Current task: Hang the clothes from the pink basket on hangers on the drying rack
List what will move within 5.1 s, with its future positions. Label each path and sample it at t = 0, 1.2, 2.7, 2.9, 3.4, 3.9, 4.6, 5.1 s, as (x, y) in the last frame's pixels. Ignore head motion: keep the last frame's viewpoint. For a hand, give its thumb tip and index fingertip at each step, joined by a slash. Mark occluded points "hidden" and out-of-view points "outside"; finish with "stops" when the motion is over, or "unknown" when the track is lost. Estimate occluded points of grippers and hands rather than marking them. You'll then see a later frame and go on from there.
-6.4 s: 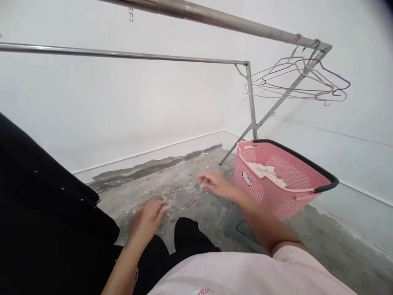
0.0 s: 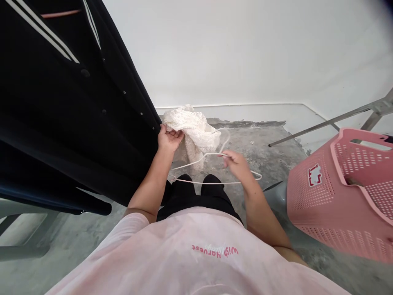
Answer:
cream lace top: (192, 131) hidden (205, 162) (197, 158) (205, 158) (209, 154) (203, 154) (203, 159)
white wire hanger: (216, 162) hidden (255, 161) (254, 145) (266, 118) (229, 140) (221, 142) (220, 149)

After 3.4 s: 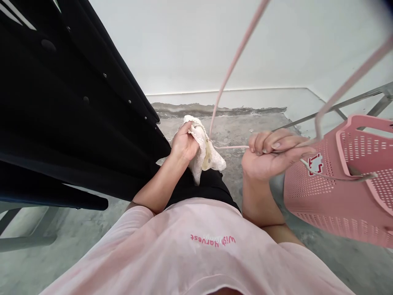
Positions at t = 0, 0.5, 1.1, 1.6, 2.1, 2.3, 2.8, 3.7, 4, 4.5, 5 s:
cream lace top: (203, 152) (207, 148) (201, 148) (200, 152) (219, 164) (222, 167) (221, 165) (209, 158) (207, 154) (208, 154) (211, 155)
white wire hanger: (276, 107) (229, 132) (220, 134) (219, 142) (225, 149) (225, 150) (231, 147) (210, 129) (206, 127) (205, 126) (204, 123)
left hand: (191, 121)/(188, 122) (190, 118)/(187, 120) (173, 115)/(173, 120) (170, 121)/(165, 123) (186, 138)/(191, 139) (197, 144)/(201, 145) (198, 145)/(202, 137) (191, 133)/(187, 138) (184, 130)/(182, 134) stops
right hand: (317, 148)/(274, 151) (251, 139)/(242, 149) (243, 143)/(237, 153) (233, 144)/(241, 156) (224, 151)/(237, 161) (223, 149)/(235, 161) (235, 143)/(247, 158) (242, 142)/(243, 136) (250, 140)/(246, 135) (253, 137)/(250, 139) (254, 142)/(252, 141)

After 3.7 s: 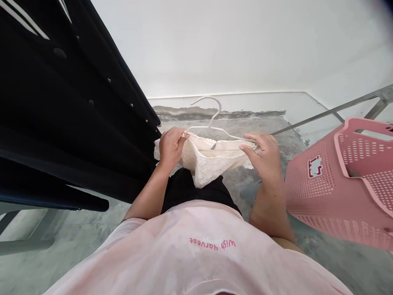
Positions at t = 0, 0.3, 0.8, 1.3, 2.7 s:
cream lace top: (209, 159) (207, 156) (208, 155) (211, 156) (239, 145)
white wire hanger: (210, 131) (206, 129) (205, 128) (204, 125) hidden
left hand: (192, 134)/(187, 139) (184, 131)/(183, 136) (182, 131)/(183, 134) (183, 130)/(183, 133) (193, 83)/(176, 49)
right hand: (241, 143)/(242, 138) (249, 141)/(245, 136) (252, 138)/(249, 140) (253, 143)/(251, 142) unknown

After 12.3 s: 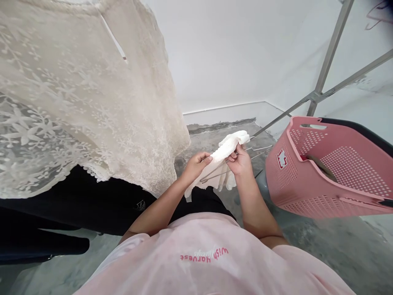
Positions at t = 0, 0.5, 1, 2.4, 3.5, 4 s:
plain white garment: (222, 156) (213, 159) (211, 163) (219, 163) hidden (207, 153)
white wire hanger: (249, 152) (248, 157) (245, 158) (253, 137) (286, 121) (300, 142)
left hand: (213, 157)/(214, 160) (197, 145)/(195, 150) (200, 147)/(203, 148) (198, 150)/(203, 142) unknown
right hand: (235, 140)/(238, 145) (229, 145)/(236, 146) (229, 147)/(234, 145) (250, 144)/(252, 143) (306, 145)/(279, 160) (357, 187)/(298, 181)

